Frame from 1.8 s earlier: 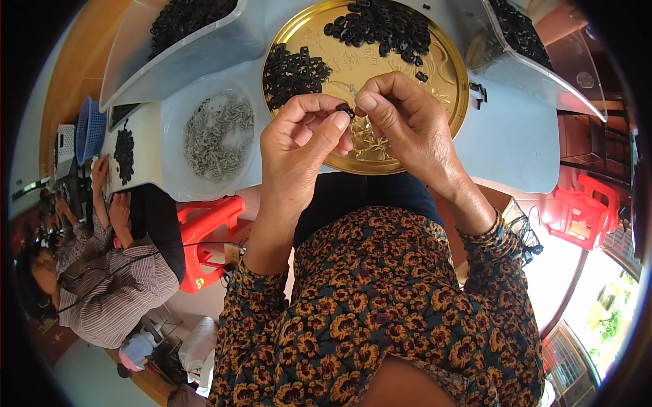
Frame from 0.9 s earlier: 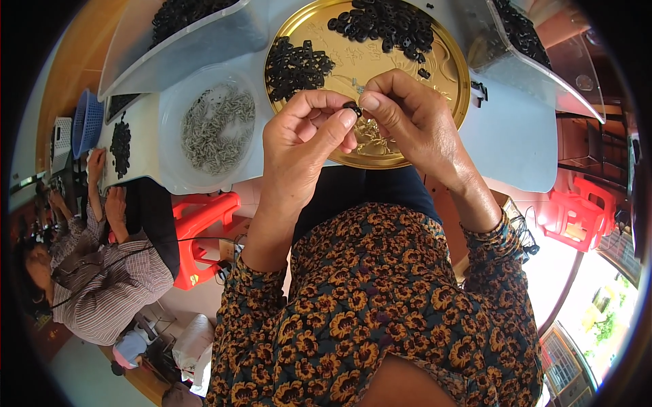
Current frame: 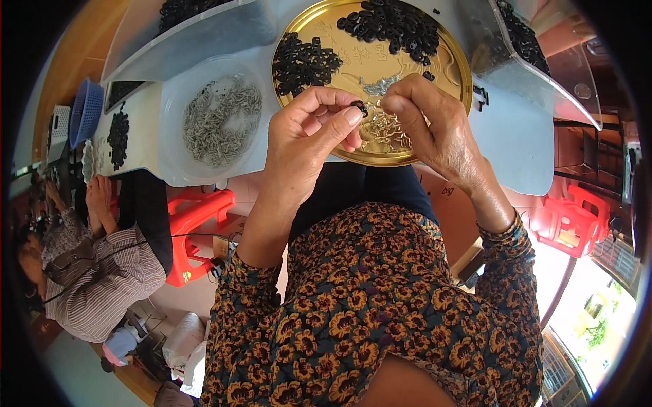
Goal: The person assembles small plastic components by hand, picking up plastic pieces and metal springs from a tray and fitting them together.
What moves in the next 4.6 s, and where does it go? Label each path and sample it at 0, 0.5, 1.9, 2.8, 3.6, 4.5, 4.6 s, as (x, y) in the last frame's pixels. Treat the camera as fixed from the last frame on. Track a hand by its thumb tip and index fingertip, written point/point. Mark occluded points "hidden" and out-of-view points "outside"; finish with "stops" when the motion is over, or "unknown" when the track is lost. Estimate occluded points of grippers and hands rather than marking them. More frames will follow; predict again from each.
small black plastic plunger insert: (359, 107) (366, 118) (365, 118) (355, 119) (354, 122) (350, 104) (352, 103)
black oval plastic cord-lock shell: hidden hidden hidden hidden (391, 58) (381, 66) (381, 68)
left hand: (354, 113)/(355, 103) (361, 121)/(363, 115) (362, 121)/(361, 117) (349, 123)/(350, 116) (349, 126)/(351, 119) (345, 107)/(350, 91) (346, 106)/(351, 90)
right hand: (389, 105)/(392, 98) (385, 123)/(389, 114) (384, 126)/(388, 117) (442, 73)/(441, 67) (401, 59)/(403, 52) (389, 70)/(379, 54) (389, 73)/(377, 54)

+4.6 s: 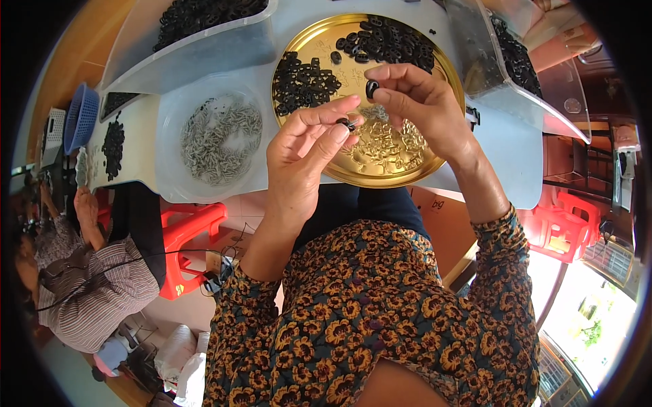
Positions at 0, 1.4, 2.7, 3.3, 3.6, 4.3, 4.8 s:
small black plastic plunger insert: (345, 124) (342, 123) (347, 120) (347, 119) (346, 120) (349, 138) (343, 156)
black oval plastic cord-lock shell: (373, 90) (369, 101) (366, 109) (355, 116) (354, 116) (352, 129) (345, 147)
left hand: (339, 127)/(344, 111) (339, 129)/(340, 111) (342, 123)/(340, 114) (343, 123)/(340, 115) (343, 127)/(342, 116) (350, 140)/(355, 114) (352, 159)/(353, 136)
right hand: (381, 94)/(370, 75) (376, 109)/(363, 84) (379, 113)/(369, 97) (367, 122)/(364, 106) (365, 122)/(360, 108) (371, 125)/(360, 97) (366, 142)/(354, 95)

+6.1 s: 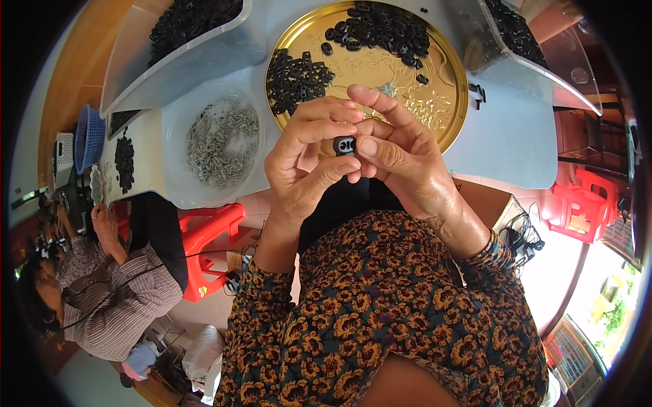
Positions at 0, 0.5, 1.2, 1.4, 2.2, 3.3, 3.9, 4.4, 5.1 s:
left hand: (359, 165)/(351, 129) (332, 144)/(335, 117) (374, 133)/(356, 98) (375, 142)/(359, 113) (301, 140)/(342, 120) (249, 142)/(291, 114) (283, 138)/(291, 92) (243, 132)/(277, 117) (240, 116)/(279, 114)
right hand: (368, 139)/(352, 95) (537, 22)/(546, 1) (379, 186)/(321, 110) (373, 200)/(319, 122) (363, 208)/(310, 145) (312, 187)/(264, 136) (310, 171)/(265, 113) (311, 173)/(270, 118) (372, 98)/(344, 79)

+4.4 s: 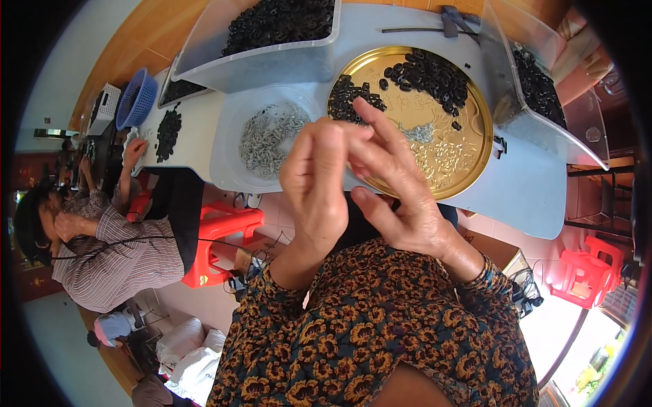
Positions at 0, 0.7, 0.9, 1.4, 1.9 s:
left hand: (328, 134)/(355, 132) (323, 122)/(354, 130) (324, 123)/(355, 132) (329, 123)/(361, 132) (301, 120)/(367, 93)
right hand: (363, 188)/(351, 130) (429, 137)/(412, 117) (425, 143)/(409, 126) (422, 143)/(410, 128) (446, 133)/(433, 129)

